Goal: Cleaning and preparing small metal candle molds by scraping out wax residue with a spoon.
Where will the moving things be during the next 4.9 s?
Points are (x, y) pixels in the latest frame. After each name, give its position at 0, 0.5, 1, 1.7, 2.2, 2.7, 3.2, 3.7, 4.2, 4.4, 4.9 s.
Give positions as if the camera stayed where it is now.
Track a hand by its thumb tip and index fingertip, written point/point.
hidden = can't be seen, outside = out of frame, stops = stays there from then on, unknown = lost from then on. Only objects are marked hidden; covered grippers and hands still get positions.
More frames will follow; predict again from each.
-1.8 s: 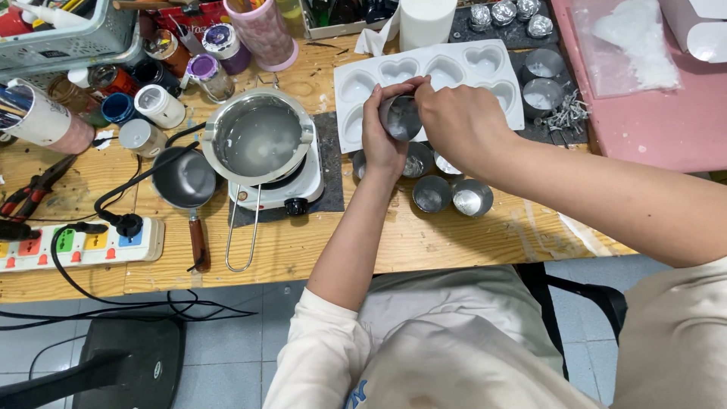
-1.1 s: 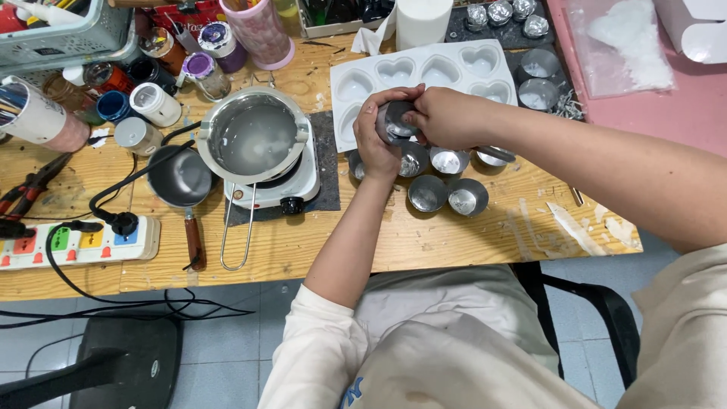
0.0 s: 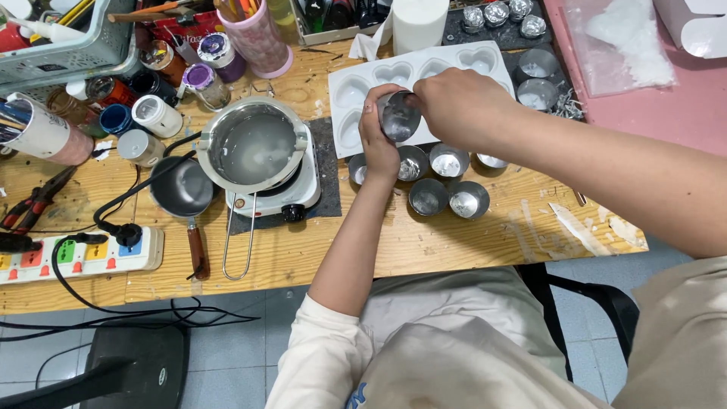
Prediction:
small metal cup mold: (398, 116) (390, 118) (386, 121) (396, 127) (401, 127) (397, 130) (409, 127) (407, 121) (393, 113) (414, 124) (419, 128)
metal spoon: (406, 103) (411, 100) (400, 113) (403, 121) (404, 124) (411, 132) (425, 127) (420, 131) (410, 126) (328, 112) (275, 104)
left hand: (366, 103)/(398, 92) (359, 109)/(388, 95) (360, 121)/(384, 100) (371, 112)/(403, 110) (384, 106)/(412, 108) (378, 117)/(405, 116) (389, 109)/(417, 114) (383, 107)/(408, 106) (377, 108)/(401, 116) (384, 108)/(402, 117) (388, 98)/(408, 111)
right hand: (416, 103)/(433, 110) (423, 106)/(440, 104) (402, 113)/(423, 126) (431, 144)/(424, 141) (436, 145)/(427, 143) (416, 138)/(430, 147) (413, 139)/(436, 161) (410, 134)/(435, 153) (393, 117)/(421, 143) (312, 115)/(353, 134) (272, 119)/(311, 91)

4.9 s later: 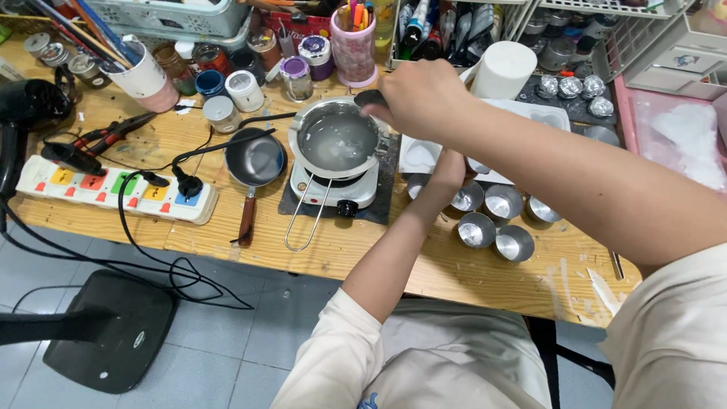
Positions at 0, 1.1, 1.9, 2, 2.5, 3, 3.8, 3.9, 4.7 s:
small metal cup mold: (477, 165) (463, 147) (450, 151) (452, 152) (462, 152) (465, 152) (464, 154) (463, 156) (471, 154)
metal spoon: (374, 103) (477, 143) (461, 151) (462, 152) (471, 149) (478, 153) (424, 113) (405, 110) (517, 132)
left hand: (458, 131)/(472, 147) (442, 138)/(471, 126) (427, 135)/(458, 134) (429, 134)/(460, 135) (449, 129)/(475, 140) (453, 130)/(475, 141) (443, 131)/(465, 143) (444, 129)/(466, 143) (460, 130)/(492, 148)
right hand: (367, 115)/(407, 101) (506, 158)/(507, 159) (480, 167)/(480, 165) (481, 167)/(481, 166) (469, 154)/(482, 168) (468, 154)/(490, 179) (417, 121)/(448, 135) (394, 121)/(428, 127) (524, 142)/(531, 130)

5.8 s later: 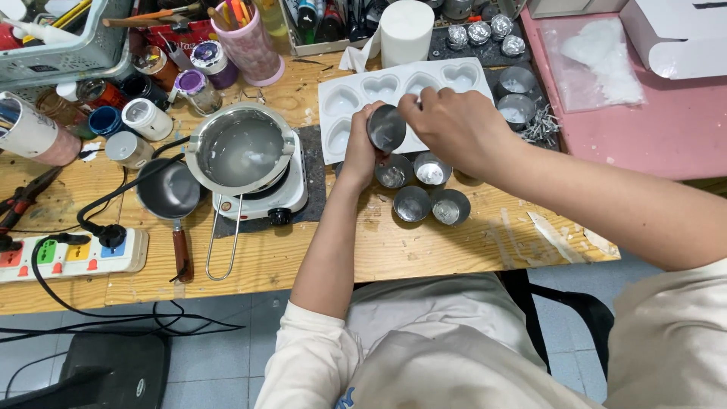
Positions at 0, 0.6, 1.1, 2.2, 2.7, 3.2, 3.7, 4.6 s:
small metal cup mold: (386, 127) (380, 129) (387, 127) (397, 148) (393, 129) (402, 120) (383, 124) (384, 130)
metal spoon: (404, 112) (400, 117) (397, 120) hidden (416, 118) (415, 105) (392, 116) (384, 125)
left hand: (361, 106)/(391, 111) (368, 107)/(393, 123) (364, 107)/(393, 115) (384, 117)/(412, 118) (370, 109)/(402, 119) (374, 108)/(395, 95) (358, 112)/(385, 97) (372, 108)/(397, 114)
right hand: (427, 125)/(421, 111) (411, 125)/(410, 105) (424, 117)/(419, 99) (420, 125)/(425, 115) (456, 122)/(449, 111) (456, 123)/(447, 103) (421, 131)/(421, 122) (408, 133)/(409, 131)

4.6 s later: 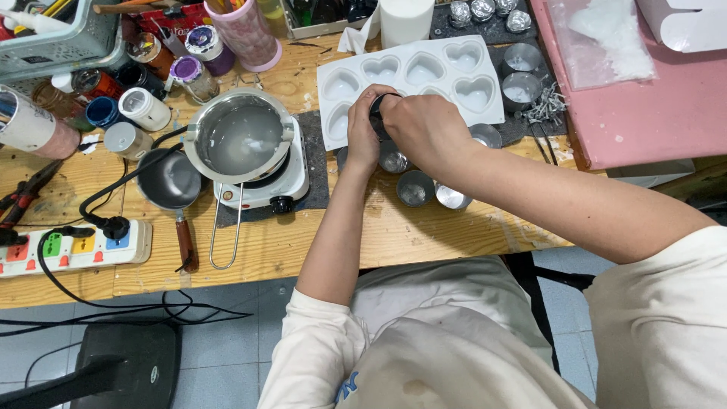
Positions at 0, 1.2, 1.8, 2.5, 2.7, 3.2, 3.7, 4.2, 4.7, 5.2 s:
small metal cup mold: (381, 115) (391, 110) (392, 110) (382, 101) (385, 101) (374, 101) (366, 105) (370, 116) (378, 119) (392, 120)
metal spoon: (379, 109) (354, 90) (276, 90) (402, 97) (395, 90) (396, 95) (372, 106) (369, 109) (380, 111) (389, 114)
left hand: (367, 91)/(394, 97) (366, 94)/(388, 99) (365, 85)/(392, 91) (352, 85)/(380, 75) (354, 85)/(382, 76) (343, 86)/(376, 73) (341, 98)/(367, 82) (350, 94)/(381, 97) (363, 92)/(390, 104) (375, 96)/(398, 103)
right hand: (405, 117)/(406, 114) (345, 89)/(384, 104) (280, 110)/(307, 74) (435, 106)/(433, 96) (428, 95)/(428, 85) (431, 105)/(428, 98) (400, 113)/(402, 110) (400, 116)/(397, 105) (403, 118)/(405, 111) (413, 122)/(405, 120)

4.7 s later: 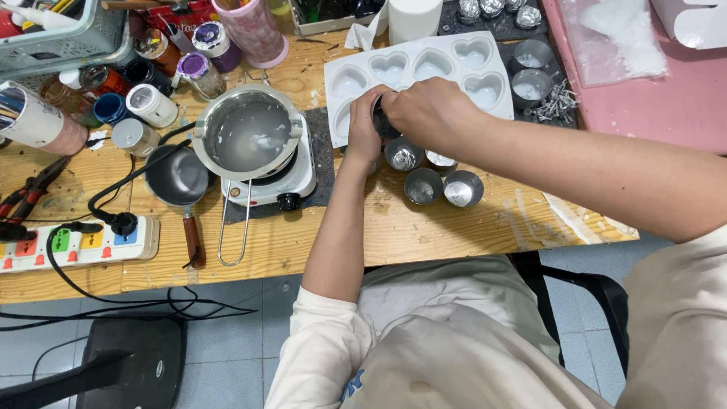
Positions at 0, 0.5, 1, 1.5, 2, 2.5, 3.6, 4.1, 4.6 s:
small metal cup mold: (383, 117) (396, 118) (388, 109) (387, 106) (386, 103) (394, 106) (385, 107) (390, 115) (391, 115)
metal spoon: (385, 110) (394, 112) (400, 109) (278, 90) (382, 53) (409, 91) (401, 96) (401, 102) (405, 102)
left hand: (368, 90)/(395, 102) (379, 94)/(403, 101) (367, 91)/(395, 105) (378, 94)/(389, 109) (360, 88)/(394, 82) (363, 96)/(397, 80) (353, 94)/(390, 84) (365, 94)/(392, 100) (368, 93)/(393, 96)
right hand: (408, 116)/(410, 109) (418, 121)/(410, 118) (394, 107)/(416, 128) (280, 117)/(317, 85) (393, 57)/(403, 50) (443, 104)/(438, 91) (427, 107)/(426, 99) (428, 111)/(420, 104) (433, 105)/(420, 97)

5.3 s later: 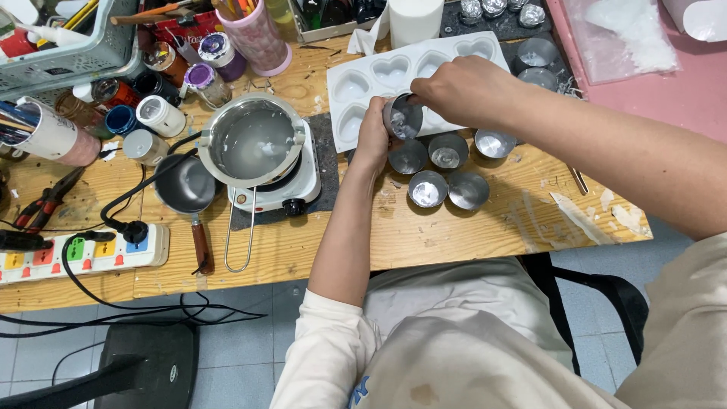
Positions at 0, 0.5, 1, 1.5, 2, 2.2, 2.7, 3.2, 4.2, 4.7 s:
small metal cup mold: (402, 116) (391, 115) (397, 116) (396, 112) (387, 101) (391, 102) (387, 102) (408, 103) (430, 95) (464, 104)
metal spoon: (410, 101) (418, 85) (404, 110) (417, 123) (429, 114) (427, 105) (414, 82) (305, 93) (477, 66) (507, 70)
left hand: (381, 99)/(405, 105) (371, 94)/(395, 103) (377, 86)/(406, 101) (371, 85)/(399, 101) (362, 86)/(390, 90) (362, 86)/(390, 88) (358, 90)/(387, 98) (382, 90)/(398, 99) (399, 84)/(430, 68) (445, 96)/(461, 78)
right hand: (418, 102)/(430, 93) (420, 85)/(442, 82) (430, 115)/(431, 112) (411, 123)/(427, 145) (412, 110)/(431, 130) (407, 98)/(429, 121) (386, 77)/(410, 102) (305, 100)/(328, 106) (455, 99)/(464, 92) (482, 95)/(486, 95)

